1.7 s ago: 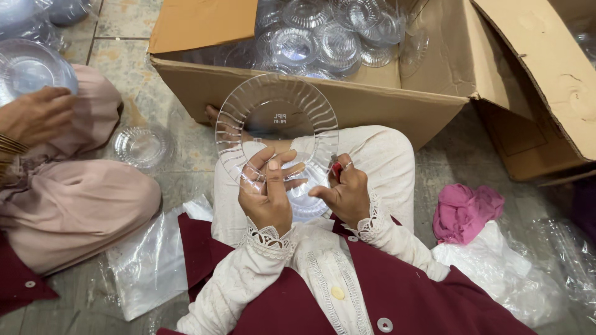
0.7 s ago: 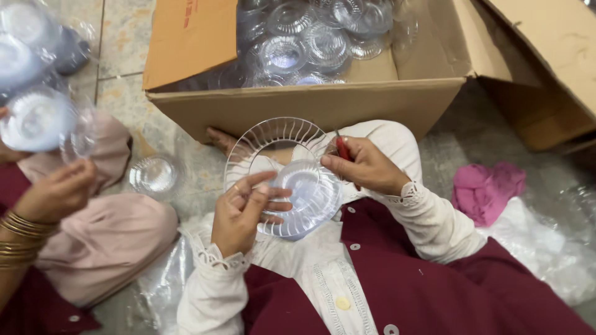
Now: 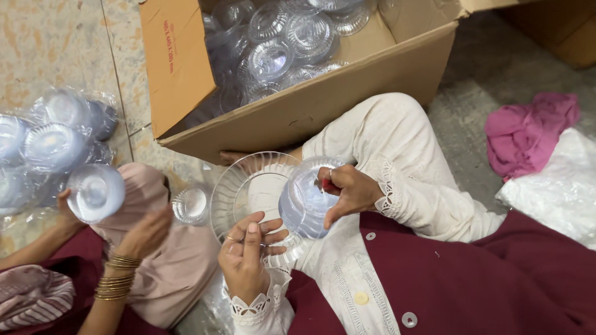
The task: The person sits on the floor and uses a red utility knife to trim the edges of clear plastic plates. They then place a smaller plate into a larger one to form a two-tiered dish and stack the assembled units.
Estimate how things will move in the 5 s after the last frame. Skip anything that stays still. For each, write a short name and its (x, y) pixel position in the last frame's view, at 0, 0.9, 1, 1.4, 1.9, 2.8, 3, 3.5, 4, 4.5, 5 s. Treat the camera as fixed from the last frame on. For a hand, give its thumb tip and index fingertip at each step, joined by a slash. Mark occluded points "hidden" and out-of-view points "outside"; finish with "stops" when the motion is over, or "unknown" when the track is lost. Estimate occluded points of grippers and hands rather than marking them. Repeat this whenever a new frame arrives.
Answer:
red utility knife: (326, 183) (323, 187) (325, 178) (320, 185) (341, 153) (352, 130) (369, 126) (384, 120) (386, 126) (354, 138) (380, 134)
clear ribbed plastic plate: (265, 208) (259, 193) (261, 194) (257, 189) (275, 170) (231, 177) (254, 166) (269, 161) (284, 156) hidden hidden
clear ribbed plastic plate: hidden hidden hidden hidden (327, 187) (327, 187) (327, 187) (327, 187) (314, 186) (296, 175) (302, 157)
left hand: (252, 225)/(260, 215) (255, 216)/(258, 205) (256, 215)/(259, 204) (255, 213)/(258, 199) (260, 202)/(271, 179) (223, 194)/(216, 192) (241, 169)/(238, 170) (261, 173)/(251, 177) (281, 175)/(276, 171) (252, 185)/(266, 178) (268, 195)/(270, 182)
right hand: (327, 228)/(324, 185) (316, 226)/(326, 188) (318, 227)/(327, 185) (312, 218)/(322, 189) (324, 164)/(325, 160) (341, 140)/(347, 141) (353, 134)/(361, 135) (367, 124)/(372, 126) (366, 133)/(374, 135) (336, 147)/(336, 147) (359, 138)/(355, 140)

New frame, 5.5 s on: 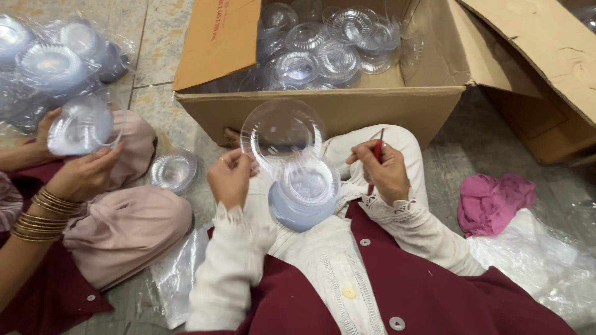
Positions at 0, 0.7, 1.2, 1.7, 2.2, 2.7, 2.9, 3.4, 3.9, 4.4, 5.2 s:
red utility knife: (378, 152) (376, 160) (363, 153) (377, 146) (349, 163) (348, 170) (349, 171) (345, 173) (341, 172) (341, 168) (334, 166)
clear ribbed plastic plate: (308, 182) (309, 182) (302, 154) (309, 144) (286, 171) (292, 191) (292, 192) (288, 189) (283, 182) (284, 173) (277, 161)
left hand: (248, 153)/(251, 149) (280, 162)/(277, 161) (256, 159)/(257, 156) (276, 172)/(275, 148) (258, 168)/(268, 165) (266, 180)/(276, 181) (266, 181)/(275, 181) (260, 179)/(270, 178) (254, 176)/(264, 173) (254, 172)/(264, 167) (251, 170)/(259, 163)
right hand: (362, 150)/(356, 154) (361, 158)/(361, 161) (347, 155)/(345, 157) (354, 147)/(352, 149) (334, 195)/(340, 155) (348, 211)/(352, 174) (350, 213)/(357, 178) (343, 204)/(351, 177) (333, 205)/(346, 180) (331, 207)/(345, 176) (318, 194)/(336, 175)

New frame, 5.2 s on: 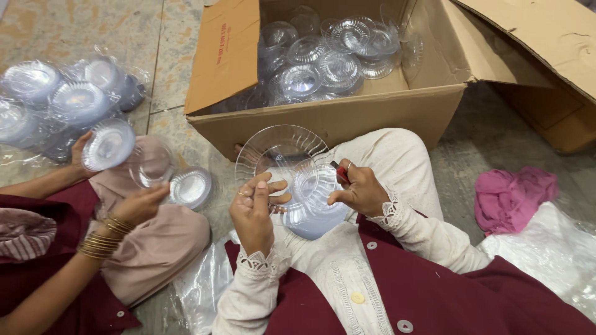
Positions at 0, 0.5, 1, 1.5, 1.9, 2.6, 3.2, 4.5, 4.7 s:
red utility knife: (342, 173) (337, 170) (326, 185) (391, 154) (379, 162) (374, 161) (404, 158) (366, 181) (367, 179)
clear ribbed plastic plate: (285, 173) (282, 168) (269, 162) (279, 159) (292, 162) hidden hidden hidden hidden
clear ribbed plastic plate: hidden hidden (318, 189) (318, 189) (320, 187) (315, 172) (335, 153) (314, 161) (314, 156)
left hand: (261, 183)/(268, 176) (259, 185)/(265, 176) (255, 173)/(256, 165) (252, 145)/(265, 154) (295, 162)/(291, 159) (270, 166)/(273, 166) (300, 195)/(301, 176) (291, 177)/(299, 167) (296, 177)/(303, 167)
right hand: (328, 202)/(345, 181) (320, 201)/(339, 177) (315, 199)/(328, 192) (371, 157)/(388, 168) (362, 166)/(380, 173) (358, 166)/(356, 168) (382, 158)/(379, 159) (352, 206)/(365, 183) (354, 198)/(366, 180)

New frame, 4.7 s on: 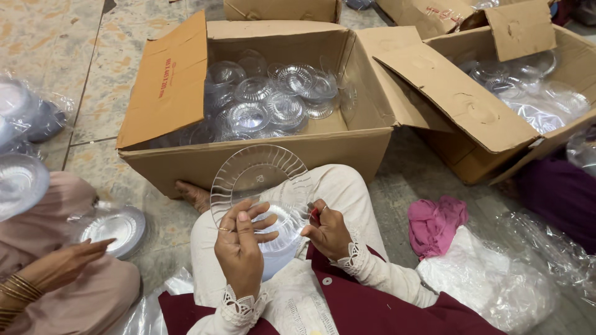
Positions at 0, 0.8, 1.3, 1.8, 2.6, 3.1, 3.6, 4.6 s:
red utility knife: (314, 214) (315, 210) (307, 209) (305, 210) (305, 210) (307, 211) (301, 217) (301, 209)
clear ribbed plastic plate: (262, 195) (266, 190) (257, 189) (242, 185) (257, 204) (254, 203) (249, 199) (249, 198)
left hand: (243, 215)/(250, 203) (259, 219)/(258, 200) (255, 218)/(253, 197) (246, 213)/(241, 193) (234, 210)/(243, 203) (236, 214)/(242, 203) (234, 215)/(239, 203) (246, 223)/(245, 204)
right hand: (302, 234)/(313, 214) (300, 230)/(310, 214) (292, 226)/(306, 214) (290, 218)/(299, 215) (291, 240)/(303, 207) (290, 237)/(306, 214) (288, 230)/(303, 224) (283, 232)/(301, 215)

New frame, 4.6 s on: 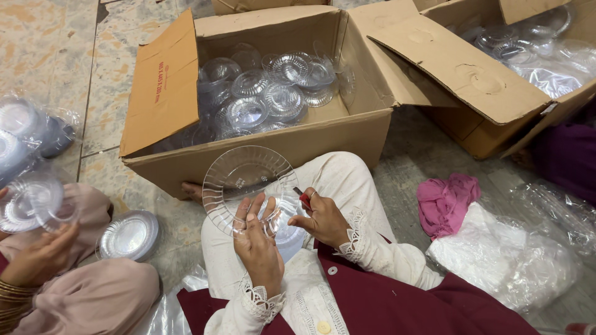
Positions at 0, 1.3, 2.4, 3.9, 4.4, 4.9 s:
red utility knife: (304, 199) (288, 210) (345, 183) (346, 195) (344, 196) (324, 196)
clear ribbed plastic plate: (251, 193) (241, 183) (233, 196) (233, 196) (233, 196) hidden
clear ribbed plastic plate: hidden hidden (281, 224) (295, 207) (287, 208) (265, 191)
left hand: (251, 218)/(249, 199) (244, 210)/(250, 191) (263, 212)/(248, 203) (260, 227)/(268, 214) (240, 223)/(263, 212) (254, 216)/(263, 205)
right hand: (289, 224)/(306, 205) (280, 216)/(292, 213) (329, 185)/(342, 191) (328, 197)/(328, 201) (328, 197)/(324, 202) (324, 199)/(317, 191)

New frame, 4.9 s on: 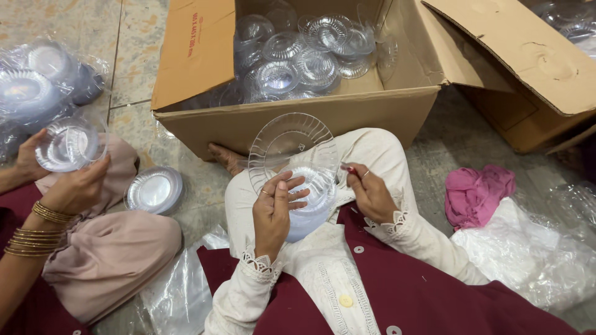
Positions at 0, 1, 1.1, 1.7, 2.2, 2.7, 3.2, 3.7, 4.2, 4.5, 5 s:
red utility knife: (352, 172) (345, 182) (364, 162) (346, 177) (331, 191) (359, 178) (352, 175) (343, 175) (333, 174) (340, 173) (328, 179)
clear ribbed plastic plate: (292, 160) (280, 162) (295, 170) (279, 182) (281, 180) (253, 157) (263, 167) (263, 167) (263, 167) hidden hidden
clear ribbed plastic plate: hidden hidden hidden (305, 190) (305, 190) (305, 190) (301, 196) (299, 196) (295, 199) (287, 167) (257, 175)
left hand: (281, 184)/(289, 174) (276, 181)/(281, 170) (280, 185)/(284, 177) (276, 199)/(282, 194) (283, 200)/(290, 197) (242, 152)/(249, 158) (284, 192)/(278, 187) (269, 191)/(269, 189) (266, 184)/(263, 191) (252, 189)/(269, 178) (253, 199)/(260, 195)
right hand: (351, 175)/(345, 167) (335, 183)/(336, 184) (347, 167)/(344, 167) (329, 200)/(336, 174) (320, 206)/(332, 202) (344, 180)/(356, 188) (338, 178)/(351, 186) (329, 181)/(344, 187) (323, 184)/(323, 182) (323, 177)/(325, 181) (324, 185)/(322, 177)

